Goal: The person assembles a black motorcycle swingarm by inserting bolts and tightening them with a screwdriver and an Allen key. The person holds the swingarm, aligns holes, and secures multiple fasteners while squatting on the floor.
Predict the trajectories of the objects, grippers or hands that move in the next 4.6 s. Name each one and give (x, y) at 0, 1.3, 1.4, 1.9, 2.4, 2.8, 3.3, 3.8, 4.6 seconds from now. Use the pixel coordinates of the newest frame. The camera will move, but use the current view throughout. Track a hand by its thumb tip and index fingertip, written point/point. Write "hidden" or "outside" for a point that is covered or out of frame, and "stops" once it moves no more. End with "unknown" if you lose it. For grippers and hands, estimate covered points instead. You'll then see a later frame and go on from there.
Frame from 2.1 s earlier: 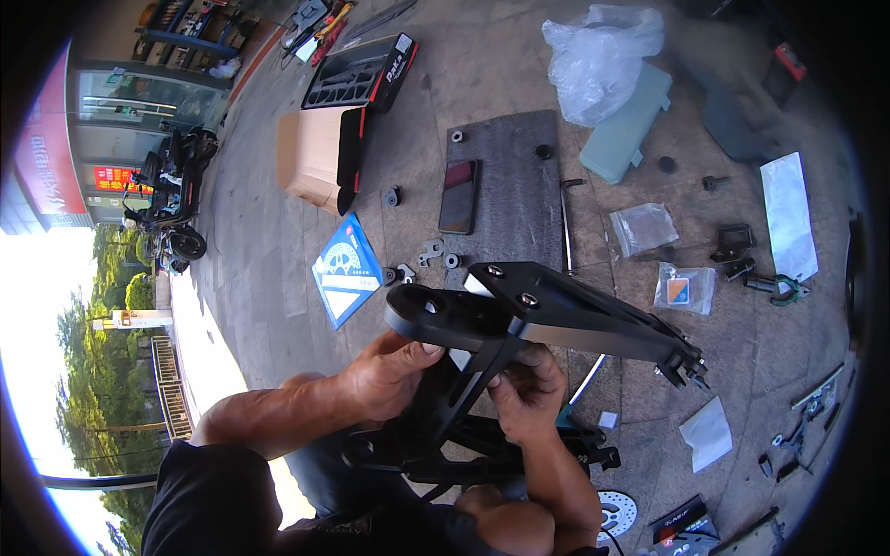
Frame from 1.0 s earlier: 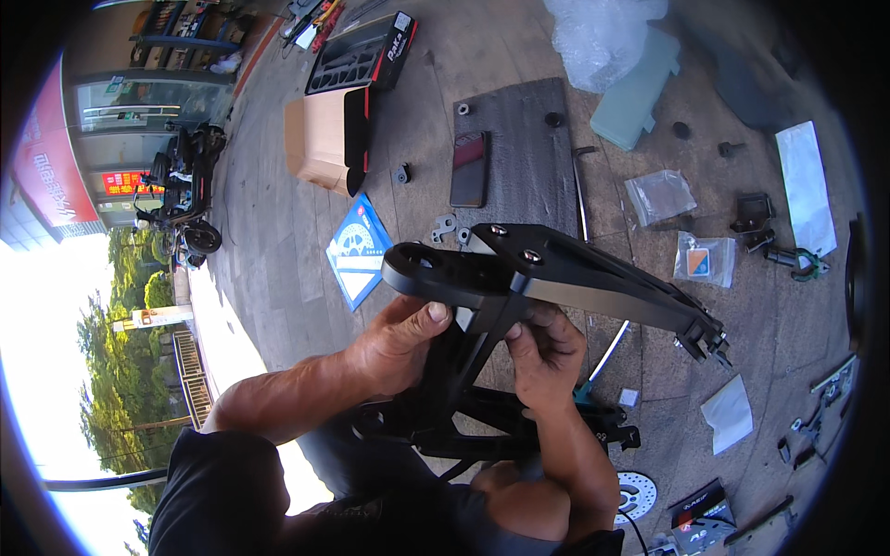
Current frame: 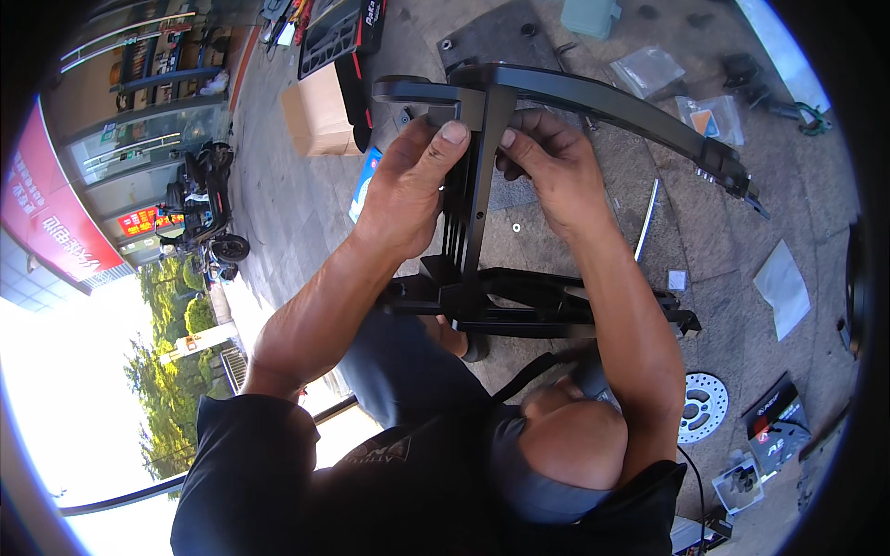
black motorcycle swingarm: (469, 202) (462, 200) (463, 206) (487, 206) (492, 214) (497, 207) (454, 209) (426, 257) (492, 256)
left hand: (451, 123)/(469, 111) (491, 126)/(469, 117) (496, 128)/(467, 115) (520, 139)/(477, 111) (513, 114)/(482, 111) (519, 137)/(471, 109) (479, 148)/(451, 136) (484, 212)/(483, 218) (521, 225)/(523, 230)
right hand: (498, 133)/(495, 130) (446, 316)/(451, 244) (440, 316)/(444, 248) (467, 307)/(442, 266) (651, 272)/(666, 238) (741, 196)/(757, 166) (769, 204)/(777, 177) (650, 223)/(673, 176) (817, 243)/(819, 170)

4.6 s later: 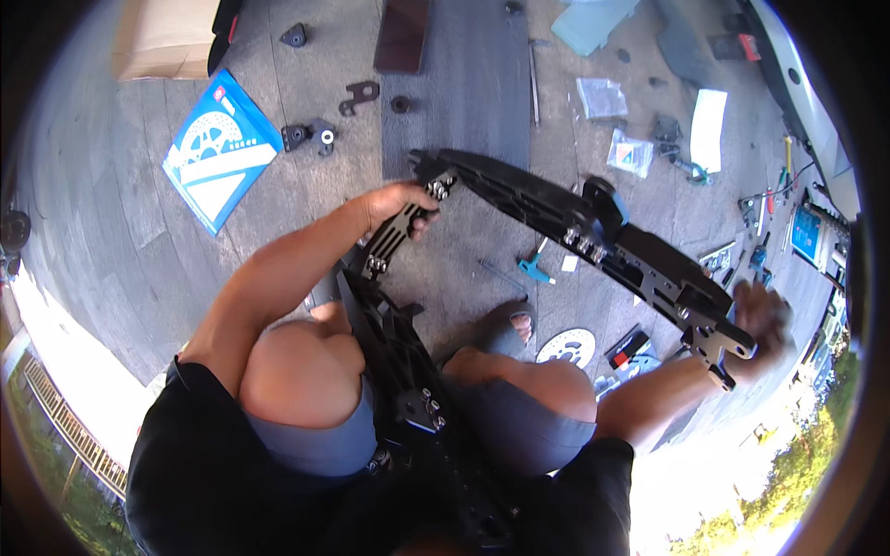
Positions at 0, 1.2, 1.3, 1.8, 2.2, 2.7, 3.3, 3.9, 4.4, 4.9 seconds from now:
teal T-handle Allen key: (534, 261) (473, 245) (470, 233) (473, 224) (468, 223) stops
left hand: (437, 202)/(435, 207) (417, 152)/(446, 184) (418, 152)/(446, 184) (416, 153)/(441, 184) (418, 154)/(442, 186) (423, 156)/(444, 188) (423, 154)/(446, 186) (422, 154)/(443, 186) (420, 158)/(441, 187) (421, 165)/(446, 197)
right hand: (755, 318)/(757, 283) (467, 256)/(480, 235) (461, 240)/(482, 217) (466, 229)/(474, 212) (462, 229)/(470, 214) (463, 217)/(468, 224) (468, 199)/(474, 225) (469, 196)/(462, 236) (463, 209)/(463, 230) (464, 217)/(465, 236)

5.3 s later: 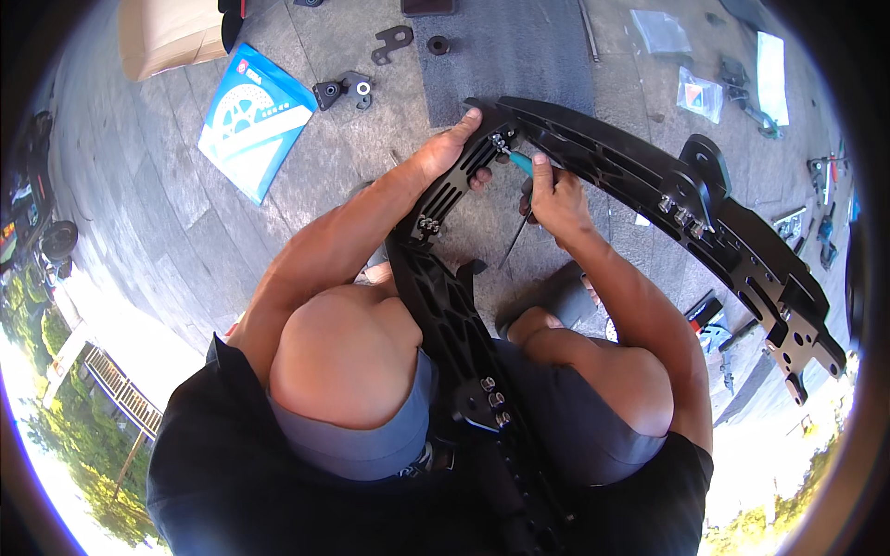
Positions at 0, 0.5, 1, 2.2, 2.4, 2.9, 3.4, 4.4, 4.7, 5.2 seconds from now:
right hand: (535, 154)/(529, 186) (530, 161)/(525, 190) (536, 165)/(538, 185) (529, 153)/(530, 167) (537, 148)/(533, 166) (538, 143)/(525, 173) (525, 152)/(525, 173) (524, 147)/(521, 172) (518, 169)/(531, 180) (534, 183)/(542, 183)

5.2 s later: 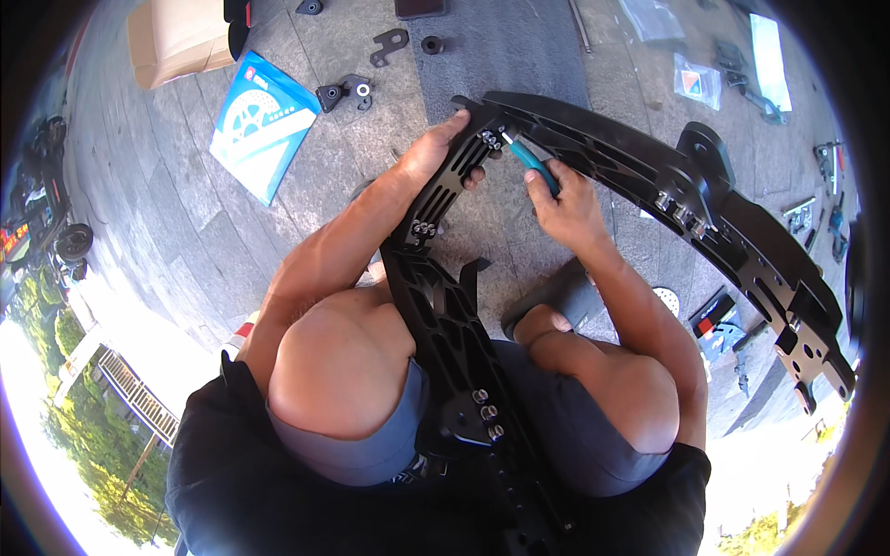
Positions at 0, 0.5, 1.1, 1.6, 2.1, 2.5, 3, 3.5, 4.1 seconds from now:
left hand: (461, 110)/(496, 136) (466, 109)/(498, 141) (467, 110)/(501, 139) (467, 111)/(502, 137) (468, 112)/(501, 142) (472, 115)/(503, 145) (480, 115)/(503, 144) stops
right hand: (529, 174)/(539, 175) (524, 170)/(528, 159) (528, 172)/(524, 177) (533, 170)/(528, 169) (539, 169)/(539, 170) (547, 169)/(534, 181) (536, 166)/(532, 184) (520, 185)/(526, 189) (519, 170)/(520, 184)

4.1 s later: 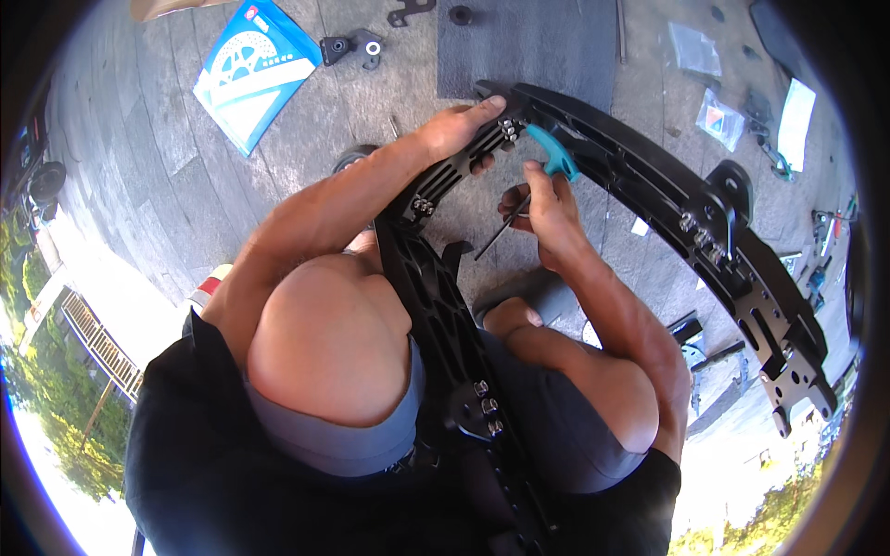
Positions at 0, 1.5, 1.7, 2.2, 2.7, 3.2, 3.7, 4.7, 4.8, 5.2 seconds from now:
black motorcycle swingarm: (458, 165) (451, 162) (453, 160) (454, 160) (453, 160) (451, 161) (443, 167) (450, 155) (445, 142) (468, 129)
teal T-handle Allen key: (555, 157) (555, 160) (552, 160) (552, 157) (550, 157) (544, 153) (536, 158) (589, 212) stops
left hand: (500, 97)/(510, 131) (482, 96)/(514, 121) (483, 95)/(513, 121) (484, 92)/(512, 124) (491, 93)/(514, 128) (491, 91)/(510, 130) (490, 96)/(501, 135) (529, 90)/(518, 115) (529, 73)/(523, 100) (495, 3)/(540, 54)
right hand: (525, 163)/(522, 177) (557, 163)/(533, 173) (551, 166)/(534, 169) (540, 165)/(542, 162) (545, 167)/(559, 157) (553, 143)/(545, 165) (549, 141)/(531, 169) (759, 374)/(764, 328) (764, 382)/(769, 336) (809, 426)/(814, 326)

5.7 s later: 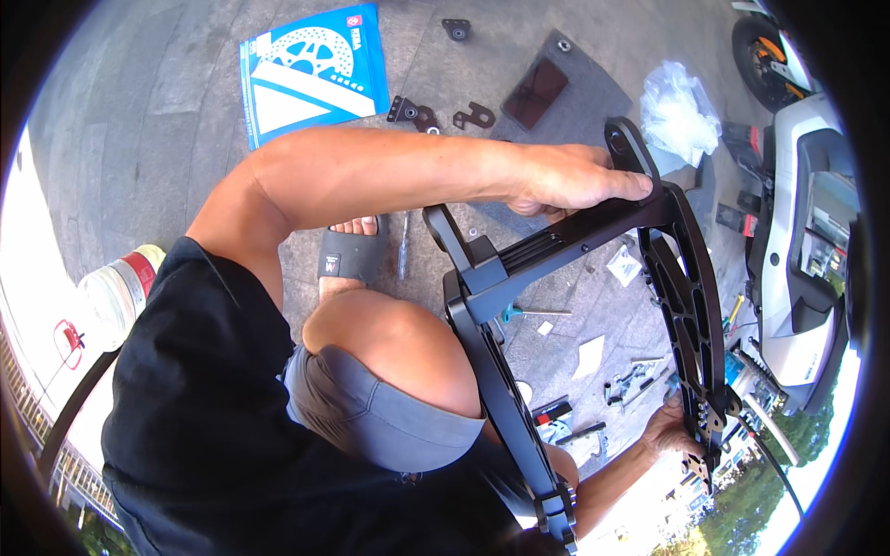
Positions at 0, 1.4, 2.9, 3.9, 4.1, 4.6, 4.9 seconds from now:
black motorcycle swingarm: (549, 250) (628, 281) (587, 317) (575, 323) (566, 330) (558, 352) (555, 370)
left hand: (655, 193)/(627, 191) (819, 347)/(759, 260) (695, 230)/(691, 209) (689, 235)/(701, 214) (680, 262)/(691, 249) (643, 308)/(679, 274) (643, 328)/(681, 277)
right hand: (704, 458)/(722, 399) (683, 468)/(711, 429) (692, 443)/(701, 425) (690, 456)/(696, 446) (688, 460)/(694, 448) (683, 459)/(690, 450) (686, 464)/(701, 447)

